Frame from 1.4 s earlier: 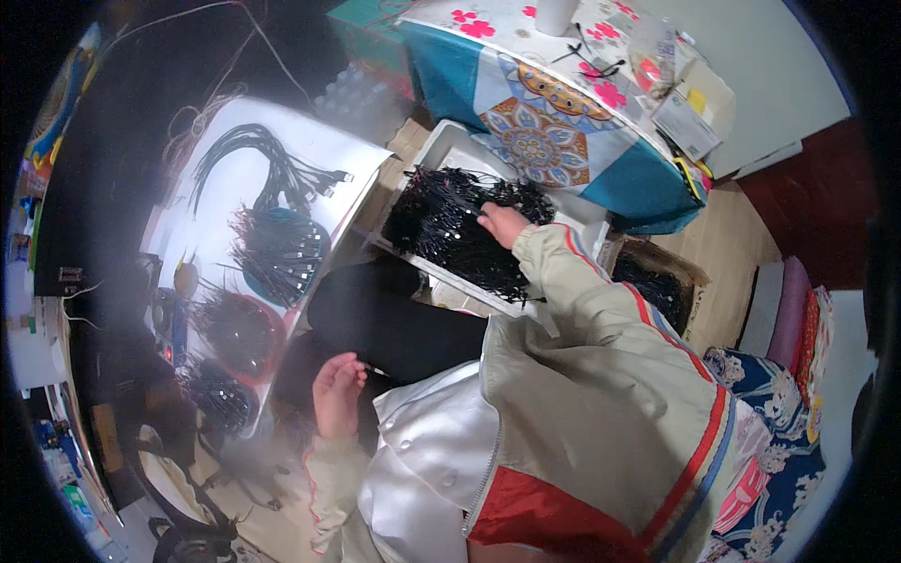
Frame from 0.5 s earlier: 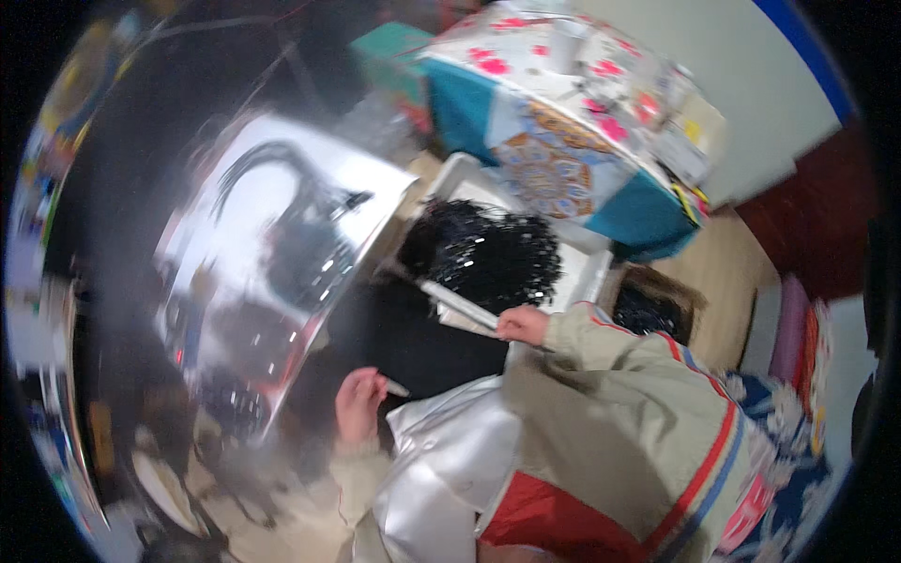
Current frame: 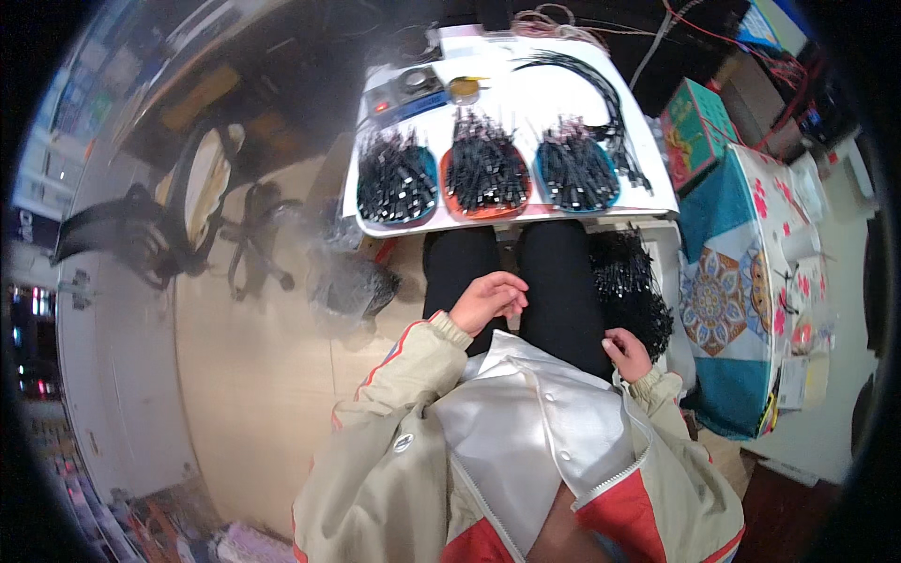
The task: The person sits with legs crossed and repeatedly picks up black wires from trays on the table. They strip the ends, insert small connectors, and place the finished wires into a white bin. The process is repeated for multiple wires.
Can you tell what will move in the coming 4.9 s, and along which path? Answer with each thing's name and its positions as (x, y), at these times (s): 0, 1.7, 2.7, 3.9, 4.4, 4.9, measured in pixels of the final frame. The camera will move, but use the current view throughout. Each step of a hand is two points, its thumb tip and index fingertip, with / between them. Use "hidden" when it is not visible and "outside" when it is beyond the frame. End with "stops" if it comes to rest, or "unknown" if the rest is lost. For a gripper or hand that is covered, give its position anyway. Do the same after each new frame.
black cable bundle with stripped ends: hidden hidden (380, 165) (458, 192) (454, 196) (451, 198)
left hand: (516, 291)/(524, 289) (481, 275)/(489, 271) (381, 152)/(370, 159) (450, 171)/(460, 180) (452, 182)/(461, 182) (451, 181)/(458, 184)
right hand: (603, 345)/(605, 336) (587, 313)/(590, 318) (499, 163)/(511, 168) (511, 146)/(518, 151) (510, 148)/(519, 155) (502, 142)/(514, 146)

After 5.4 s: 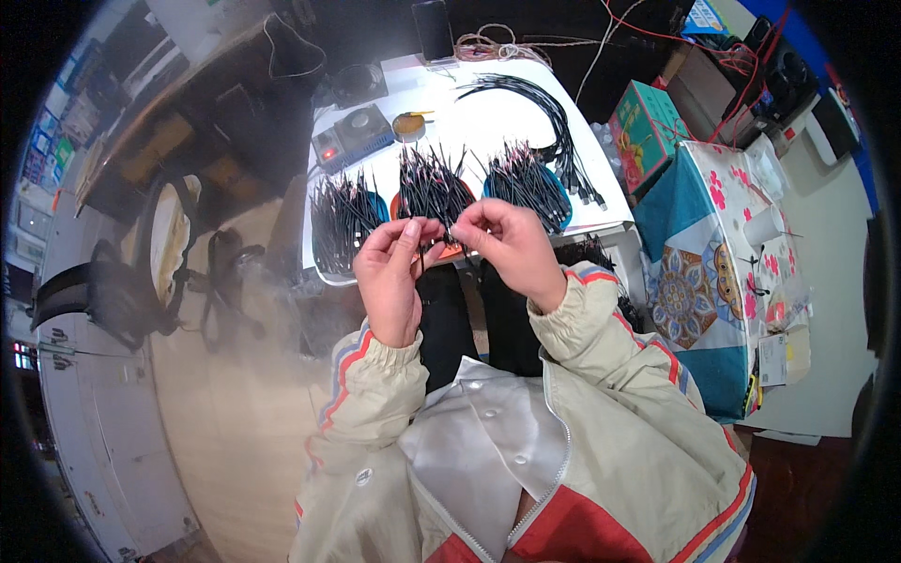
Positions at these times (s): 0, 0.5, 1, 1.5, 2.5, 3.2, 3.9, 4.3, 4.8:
black cable bundle with stripped ends: (421, 253) (464, 265) (492, 272) (497, 269) (477, 249) (488, 262) (498, 271) (504, 280) (517, 293)
left hand: (410, 224)/(420, 221) (454, 250)/(466, 242) (486, 269)/(491, 262) (490, 272)/(497, 262) (473, 243)/(477, 237) (477, 242)/(482, 233) (494, 272)/(502, 263) (497, 285)/(511, 280) (513, 301)/(524, 299)
right hand: (457, 230)/(459, 231) (472, 279)/(471, 272) (508, 247)/(496, 242) (505, 247)/(495, 248) (509, 185)/(523, 190) (501, 262)/(497, 261) (514, 262)/(509, 255) (518, 265)/(513, 256) (518, 271)/(514, 277)

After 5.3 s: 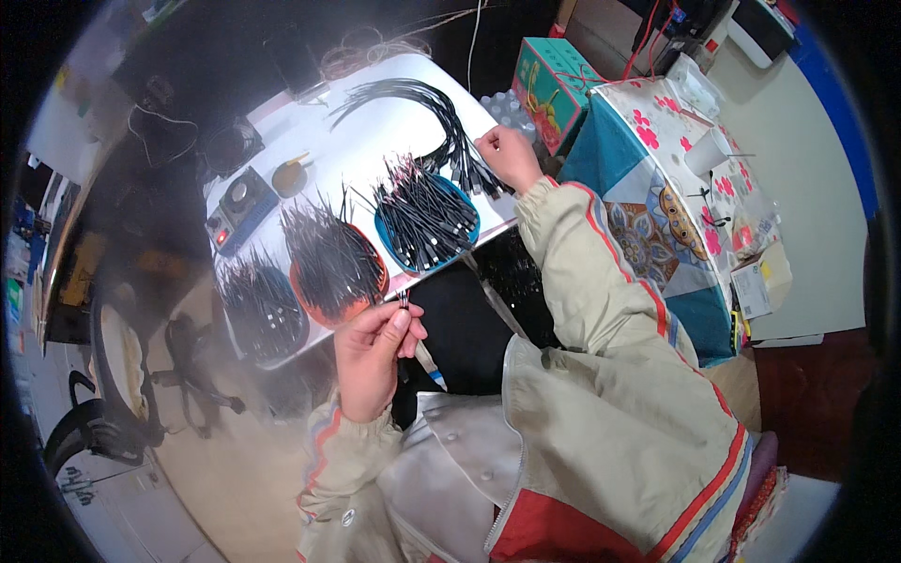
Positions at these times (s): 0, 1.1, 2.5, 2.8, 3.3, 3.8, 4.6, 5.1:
black cable bundle with stripped ends: (403, 305) (334, 312) (392, 403) (390, 404) (400, 396) (404, 394) (385, 374) (412, 403)
left hand: (404, 315)/(419, 309) (311, 284)/(330, 280) (385, 410)/(402, 393) (385, 413)/(404, 402) (395, 404)/(412, 396) (401, 400)/(417, 390) (385, 384)/(397, 381) (407, 409)/(419, 415)
right hand: (466, 143)/(476, 149) (433, 404)/(443, 390) (410, 394)/(404, 389) (415, 378)/(400, 376) (406, 379)/(401, 375) (402, 382)/(399, 374) (388, 359)/(411, 354) (409, 381)/(429, 380)

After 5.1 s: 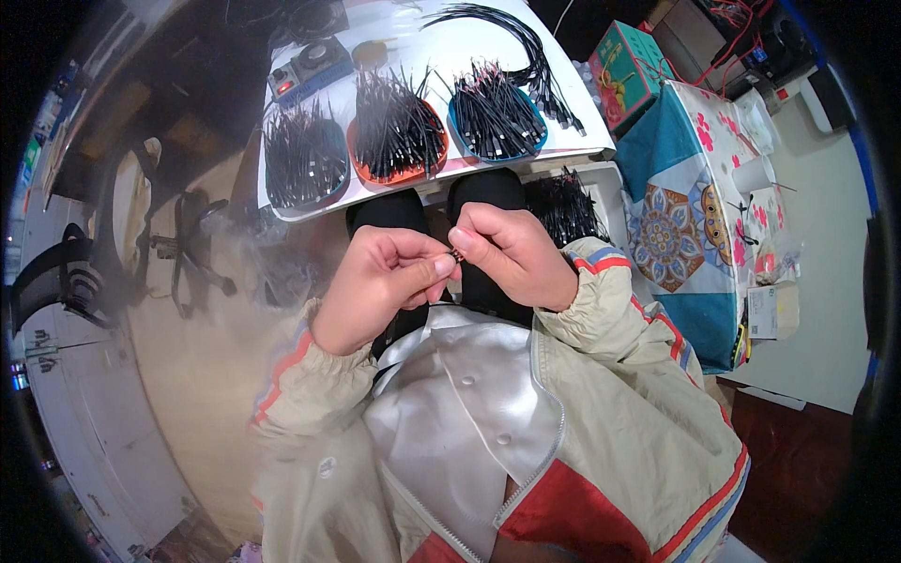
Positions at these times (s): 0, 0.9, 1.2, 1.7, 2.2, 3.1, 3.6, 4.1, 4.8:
black cable bundle with stripped ends: (453, 259) (452, 280) (458, 279) (455, 273) (460, 291) (437, 302) (460, 297) (453, 295) (455, 309)
left hand: (447, 262)/(455, 275) (449, 286)/(453, 298) (445, 298)/(451, 281) (446, 285)/(449, 277) (450, 300)/(457, 296) (417, 274)/(437, 277) (450, 299)/(461, 289) (440, 286)/(459, 276) (439, 292)/(461, 302)
right hand: (461, 230)/(476, 242) (480, 280)/(479, 266) (477, 277)/(475, 275) (481, 280)/(478, 255) (484, 287)/(474, 265) (480, 281)/(473, 247) (475, 292)/(474, 283) (492, 292)/(484, 272) (498, 299)/(485, 287)

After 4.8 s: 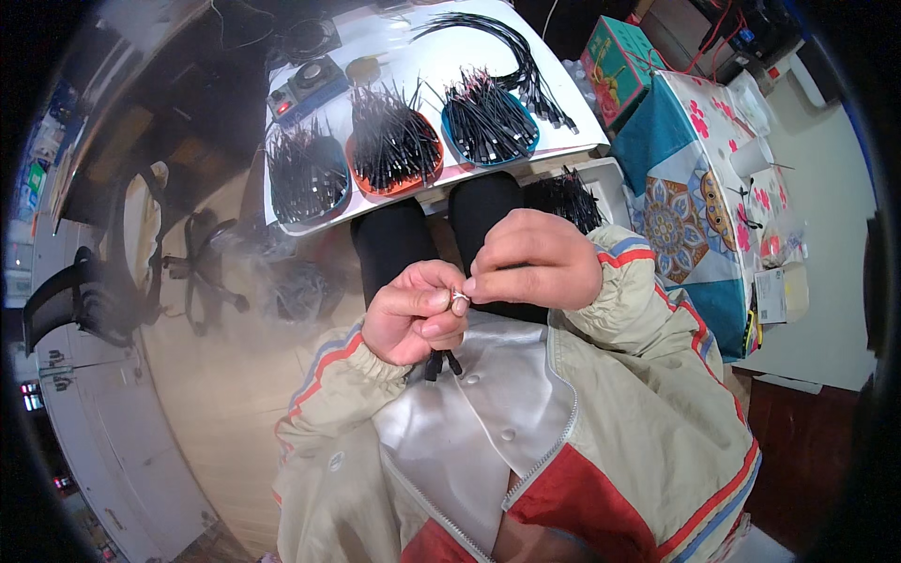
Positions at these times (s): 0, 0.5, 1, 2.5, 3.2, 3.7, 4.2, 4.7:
black cable bundle with stripped ends: (452, 308) (462, 309) (446, 291) (348, 73) (306, 66) (293, 85) stops
left hand: (436, 292)/(458, 301) (450, 309)/(465, 300) (440, 293)/(453, 285) (341, 77)/(336, 77) (305, 70)/(305, 65) (286, 88)/(286, 82) stops
right hand: (493, 297)/(478, 285) (474, 309)/(473, 295) (454, 306)/(452, 273) (438, 272)/(420, 258) stops

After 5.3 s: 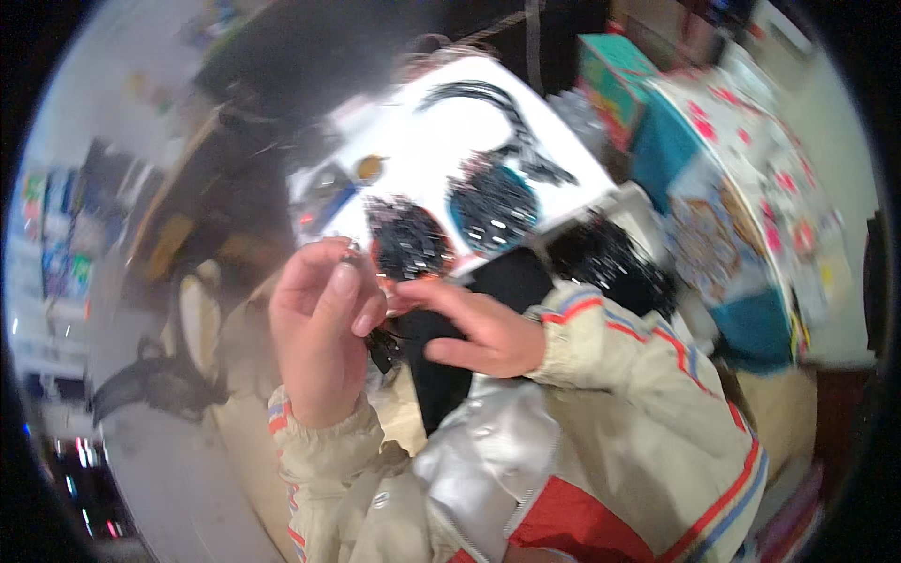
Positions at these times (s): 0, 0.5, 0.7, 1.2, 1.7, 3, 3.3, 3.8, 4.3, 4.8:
black cable bundle with stripped ends: (369, 303) (794, 248) (656, 243) hidden hidden hidden hidden hidden hidden hidden
short black cables with stripped ends: hidden hidden hidden hidden (333, 263) (416, 303) (429, 315) (439, 300) (435, 309) (443, 319)
left hand: (344, 265)/(346, 248) (435, 312)/(441, 287) (417, 338)/(422, 327) (341, 306)/(339, 301) (327, 258)/(321, 266) (394, 291)/(405, 277) (409, 302)/(423, 288) (433, 309)/(446, 305) (427, 308)/(438, 303) (434, 321)/(444, 314)
right hand: (430, 352)/(406, 294) (776, 273)/(750, 277) (652, 256)/(648, 267) (605, 255)/(612, 255) (486, 249)/(493, 250) (423, 309)/(436, 299) (435, 324)/(450, 312) (451, 285)/(447, 280) (450, 315)/(453, 310) (450, 321)/(450, 314)

